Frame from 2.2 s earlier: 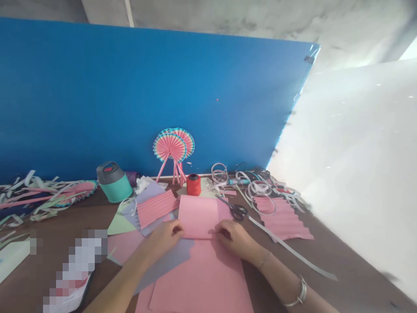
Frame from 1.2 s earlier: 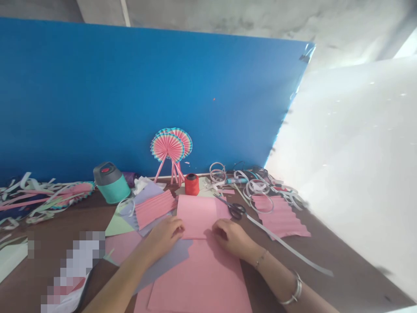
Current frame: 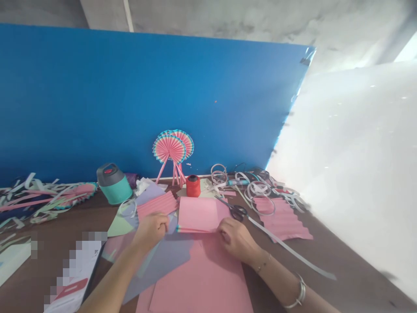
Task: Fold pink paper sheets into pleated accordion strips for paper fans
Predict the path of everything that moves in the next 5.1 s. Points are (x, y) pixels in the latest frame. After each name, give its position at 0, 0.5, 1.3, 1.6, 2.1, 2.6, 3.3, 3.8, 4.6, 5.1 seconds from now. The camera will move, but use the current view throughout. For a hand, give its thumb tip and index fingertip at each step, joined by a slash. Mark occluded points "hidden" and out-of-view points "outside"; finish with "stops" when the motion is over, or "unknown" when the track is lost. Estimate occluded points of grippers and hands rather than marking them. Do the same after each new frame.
pink paper sheet with teal-striped edges: (198, 216) (192, 220) (196, 218) (197, 219) (197, 218) (197, 218) (197, 217) (197, 218) (184, 211) (197, 220)
left hand: (161, 229)/(167, 236) (193, 236)/(194, 243) (192, 240)/(197, 234) (188, 239)/(188, 247) (180, 235)/(181, 241) (179, 235)/(182, 238) (181, 236)/(195, 235) (166, 238)/(183, 243) (187, 227)/(191, 236) (190, 237)/(200, 222)
right hand: (223, 233)/(220, 237) (215, 244)/(207, 243) (217, 237)/(217, 242) (218, 234)/(214, 238) (219, 229)/(217, 235) (220, 230)/(220, 235) (221, 232)/(212, 232) (223, 238)/(214, 238) (215, 242)/(203, 239) (212, 241)/(206, 239)

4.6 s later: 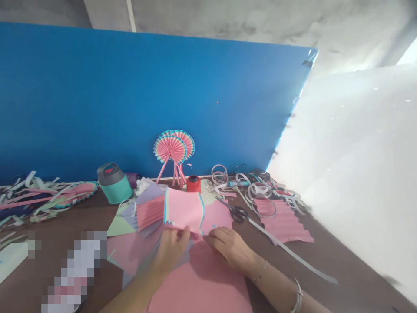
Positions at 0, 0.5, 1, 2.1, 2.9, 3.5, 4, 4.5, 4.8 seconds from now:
pink paper sheet with teal-striped edges: (184, 212) (197, 221) (199, 220) (199, 218) (199, 218) (199, 217) (203, 213) (197, 215) (200, 219)
left hand: (187, 228)/(191, 237) (189, 238)/(200, 223) (185, 236)/(189, 243) (178, 231)/(184, 231) (180, 235)/(199, 233) (166, 233)/(180, 235) (188, 237)/(193, 241) (187, 226)/(191, 238) (178, 227)/(186, 219)
right hand: (215, 244)/(203, 240) (212, 242)/(206, 240) (222, 237)/(217, 239) (220, 229)/(216, 233) (222, 232)/(213, 230) (226, 236)/(215, 236) (226, 225)/(218, 225) (212, 243)/(202, 241) (223, 247)/(211, 243)

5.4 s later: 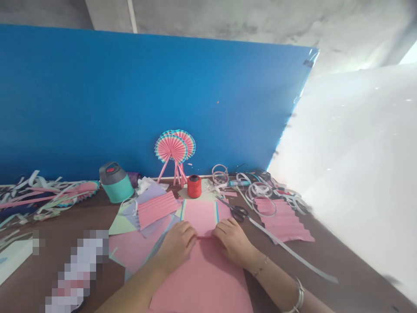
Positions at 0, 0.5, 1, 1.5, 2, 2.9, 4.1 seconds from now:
left hand: (193, 236)/(196, 241) (183, 232)/(188, 234) (183, 232)/(187, 234) (186, 241)/(195, 225) (187, 229)/(188, 232) (188, 240)/(189, 241) (180, 232)/(186, 233)
right hand: (219, 240)/(216, 240) (218, 230)/(216, 230) (216, 236)/(215, 234) (220, 238)/(213, 241) (220, 238)/(212, 240) (219, 235)/(215, 238) (219, 232)/(216, 235)

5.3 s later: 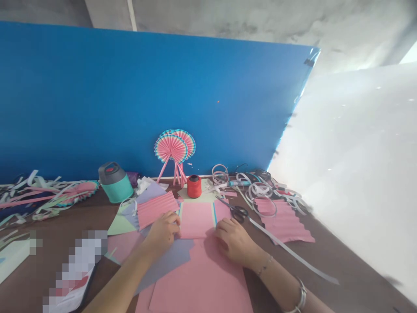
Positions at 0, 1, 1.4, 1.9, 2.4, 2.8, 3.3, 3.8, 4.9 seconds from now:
pink paper sheet with teal-striped edges: (197, 221) (196, 211) (203, 214) (198, 220) stops
left hand: (168, 235)/(178, 244) (195, 228)/(197, 232) (181, 221)/(186, 218) (192, 234)/(195, 240) (191, 235)/(193, 242) (190, 234)/(192, 241) (184, 231)/(189, 234) (181, 227)/(185, 231) (180, 230)/(186, 234)
right hand: (222, 240)/(216, 241) (213, 242)/(206, 242) (216, 244)/(205, 242) (218, 237)/(214, 239) (219, 241)/(215, 240) (222, 239)/(216, 237) (222, 231)/(212, 231) (220, 227)/(218, 231) (220, 226)/(219, 230)

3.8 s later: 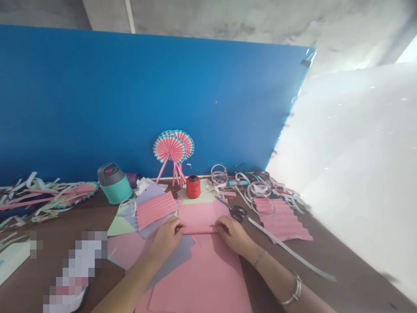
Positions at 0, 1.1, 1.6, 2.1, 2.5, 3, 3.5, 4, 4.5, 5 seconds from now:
pink paper sheet with teal-striped edges: (197, 218) (197, 218) (197, 218) (197, 218) (202, 215) (197, 210) (196, 208) (199, 222) stops
left hand: (181, 227)/(185, 231) (180, 230)/(185, 234) (183, 236)/(203, 231) (172, 233)/(184, 238) (167, 225)/(175, 225) (197, 228)/(197, 223) (185, 225)/(193, 218) (190, 235)/(193, 243) (185, 231)/(189, 236) (183, 229)/(189, 233)
right hand: (220, 227)/(217, 231) (219, 226)/(218, 230) (221, 231)/(210, 230) (223, 234)/(209, 231) (222, 227)/(212, 225) (213, 240)/(201, 236) (216, 241)/(207, 233) (217, 237)/(209, 237) (217, 229)/(215, 234) (216, 227)/(215, 232)

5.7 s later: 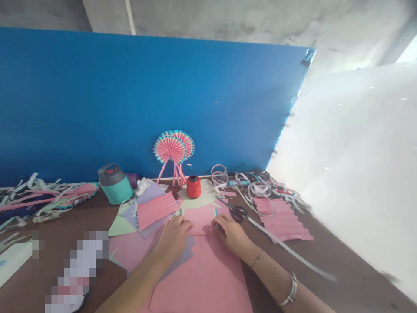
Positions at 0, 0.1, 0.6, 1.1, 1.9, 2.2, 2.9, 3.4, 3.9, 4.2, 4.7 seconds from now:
left hand: (184, 229)/(193, 230) (185, 233)/(201, 230) (173, 235)/(187, 239) (189, 226)/(192, 223) (187, 229)/(195, 220) (191, 238)/(196, 239) (187, 232)/(191, 240) (181, 230)/(185, 234) (180, 229)/(182, 234) (180, 229)/(182, 234) (179, 230)/(185, 231)
right hand: (218, 228)/(213, 228) (218, 231)/(210, 230) (225, 238)/(212, 235) (218, 228)/(210, 226) (213, 240)/(204, 229) (215, 240)/(211, 239) (222, 240)/(216, 238) (219, 229)/(212, 232) (220, 226)/(217, 231) stops

